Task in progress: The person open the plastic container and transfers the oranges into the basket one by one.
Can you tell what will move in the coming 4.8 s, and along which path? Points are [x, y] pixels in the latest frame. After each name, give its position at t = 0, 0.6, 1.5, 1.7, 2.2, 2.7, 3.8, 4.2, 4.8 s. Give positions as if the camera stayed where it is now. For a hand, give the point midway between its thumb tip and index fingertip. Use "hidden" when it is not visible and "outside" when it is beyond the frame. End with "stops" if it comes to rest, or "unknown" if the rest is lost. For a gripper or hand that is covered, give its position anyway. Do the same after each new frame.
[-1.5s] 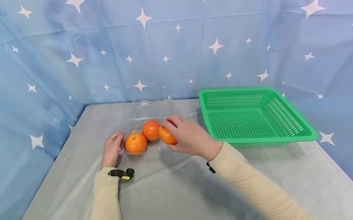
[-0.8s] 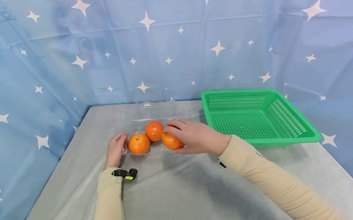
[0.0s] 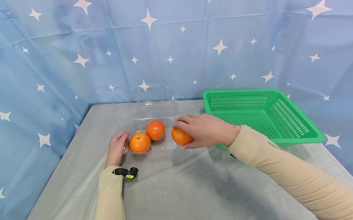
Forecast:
orange: [183, 134] [185, 127] [198, 105] [201, 103] [206, 98] [213, 95] [228, 94] [235, 95] [243, 98]
right hand: [185, 138] [187, 129] [201, 107] [203, 105] [208, 100] [215, 96] [231, 94] [238, 95] [246, 97]

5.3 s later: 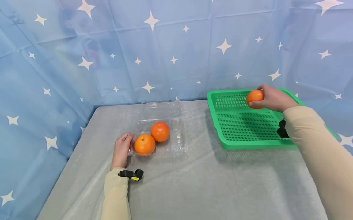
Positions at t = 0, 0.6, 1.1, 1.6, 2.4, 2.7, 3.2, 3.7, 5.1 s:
orange: [255, 99] [264, 103] [270, 106] [271, 109] [268, 110] [268, 110] [269, 110] [269, 110] [272, 110]
right hand: [259, 97] [265, 101] [271, 103] [273, 107] [271, 109] [270, 108] [273, 108] [274, 107] unknown

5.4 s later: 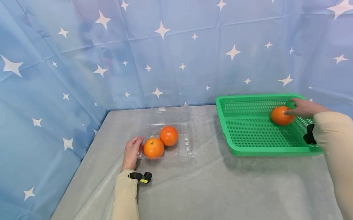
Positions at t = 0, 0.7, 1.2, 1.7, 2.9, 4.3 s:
right hand: [291, 107] [276, 91] [264, 90] [252, 93] [203, 104] [175, 127]

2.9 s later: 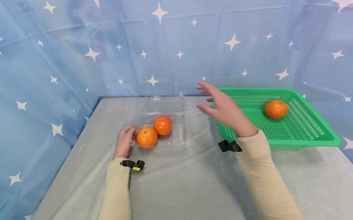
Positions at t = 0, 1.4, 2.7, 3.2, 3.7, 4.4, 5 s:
right hand: [201, 94] [171, 118] [168, 126] stops

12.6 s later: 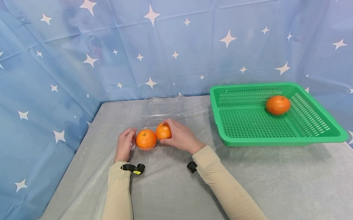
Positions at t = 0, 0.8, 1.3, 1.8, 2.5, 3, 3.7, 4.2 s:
orange: [164, 133] [165, 129] [164, 128] [164, 127] [166, 123] [167, 121] [169, 117] [171, 116]

